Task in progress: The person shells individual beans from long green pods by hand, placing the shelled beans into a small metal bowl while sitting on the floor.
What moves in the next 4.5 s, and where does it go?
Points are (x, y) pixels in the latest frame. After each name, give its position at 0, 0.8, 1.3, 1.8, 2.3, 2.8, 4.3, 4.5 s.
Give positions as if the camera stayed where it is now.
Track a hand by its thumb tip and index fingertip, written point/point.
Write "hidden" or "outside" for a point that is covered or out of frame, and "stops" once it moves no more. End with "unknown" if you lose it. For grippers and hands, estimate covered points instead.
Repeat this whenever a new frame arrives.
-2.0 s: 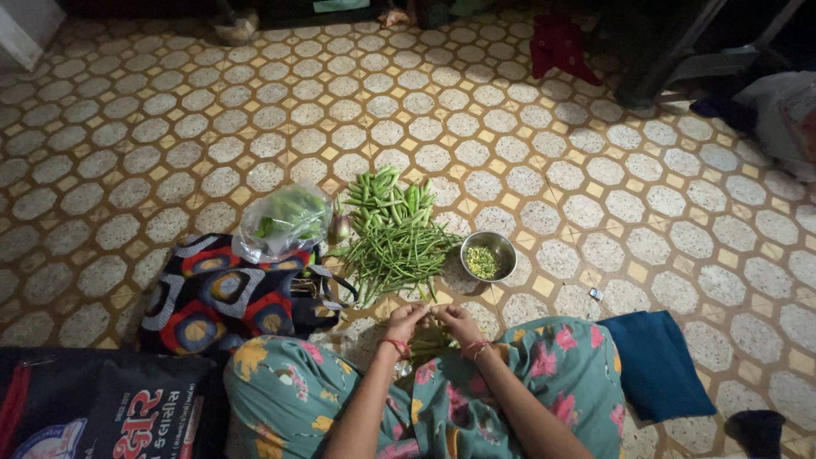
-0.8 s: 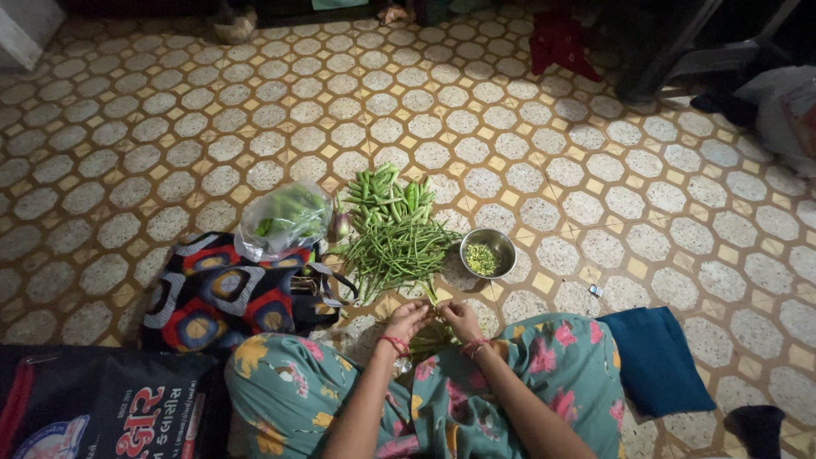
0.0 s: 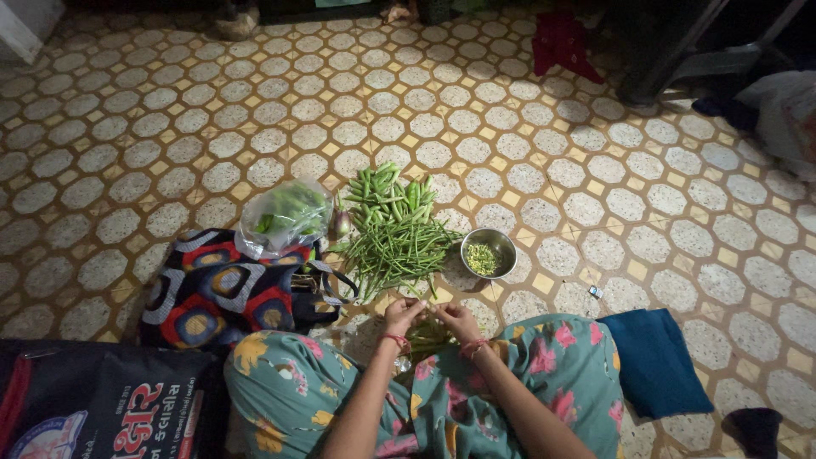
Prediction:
long green bean pod: (431, 309) (435, 308) (438, 310) (444, 297) (441, 308) hidden hidden hidden
left hand: (424, 298)/(423, 299) (427, 302)/(428, 299) (434, 308)/(431, 311) (407, 293)/(421, 288) (383, 286)/(414, 280) (468, 331)/(469, 314) (433, 249)/(433, 249) (434, 244)/(433, 244)
right hand: (432, 307)/(430, 311) (442, 307)/(434, 310) (439, 306)/(432, 308) (453, 297)/(447, 297) (437, 319)/(441, 304) (450, 308)/(443, 313) (482, 267)/(481, 260) (482, 266)/(481, 259)

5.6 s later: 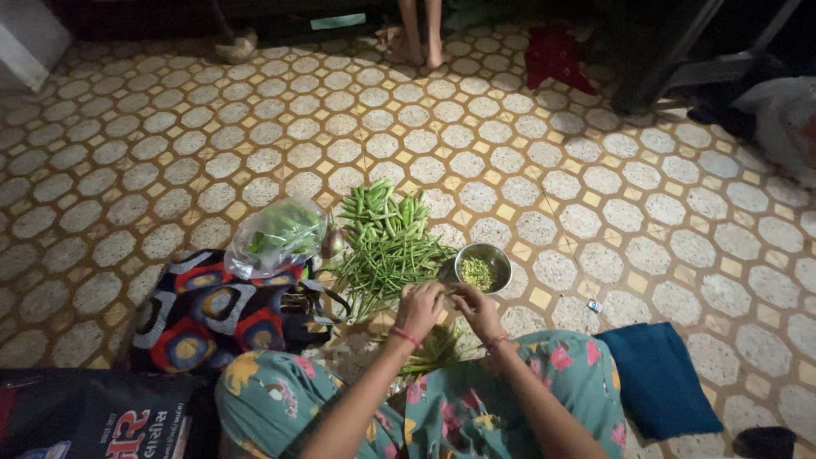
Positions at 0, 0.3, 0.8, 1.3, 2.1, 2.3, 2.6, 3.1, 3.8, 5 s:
long green bean pod: (446, 291) (431, 308) (432, 320) (434, 318) (430, 320) (430, 320) (432, 321) (429, 321) (426, 323) (430, 329)
left hand: (441, 296)/(440, 290) (427, 318)/(425, 314) (426, 325)/(427, 321) (428, 318)/(426, 310) (429, 321)/(430, 318) (428, 324)/(430, 322) (428, 322)/(433, 322) (425, 320)/(427, 321) (417, 315)/(419, 315) (427, 323)/(427, 322)
right hand: (453, 299)/(454, 287) (441, 316)/(441, 307) (437, 326)/(441, 321) (440, 318)/(436, 321) (436, 322)/(437, 320) (436, 322)/(436, 321) (437, 322)/(437, 321) (436, 323)/(437, 322) (433, 327)/(432, 325) (432, 325)/(431, 328)

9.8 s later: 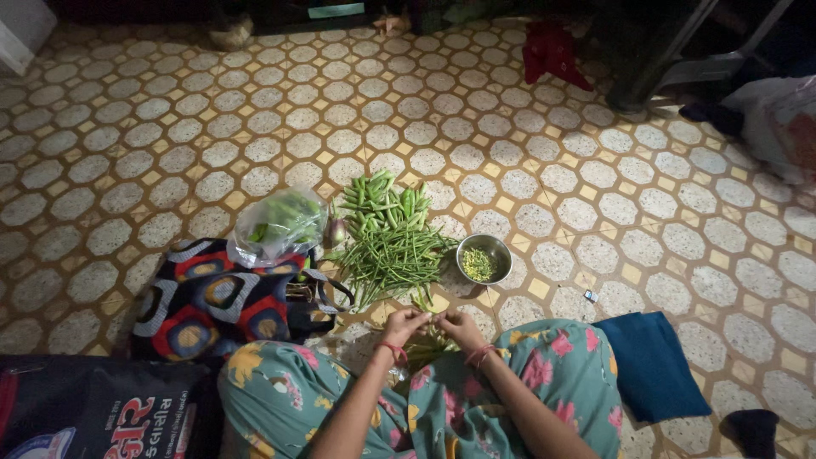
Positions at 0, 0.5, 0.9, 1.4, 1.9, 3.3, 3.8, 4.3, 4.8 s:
long green bean pod: hidden hidden hidden hidden hidden (438, 249) (439, 281) (431, 304) (438, 311)
left hand: (430, 312)/(430, 315) (427, 319)/(430, 315) (401, 299)/(418, 301) (373, 288)/(415, 290) (396, 290)/(435, 293) (411, 292)/(420, 294) (425, 303)/(419, 284) (428, 313)/(427, 307) (433, 314)/(434, 310)
right hand: (435, 317)/(433, 322) (435, 319)/(437, 320) (447, 309)/(447, 310) (442, 312)/(445, 309) (448, 293)/(429, 297) (430, 257)/(432, 253) (444, 288)/(446, 282) (440, 310)/(437, 304) (446, 309)/(444, 316)

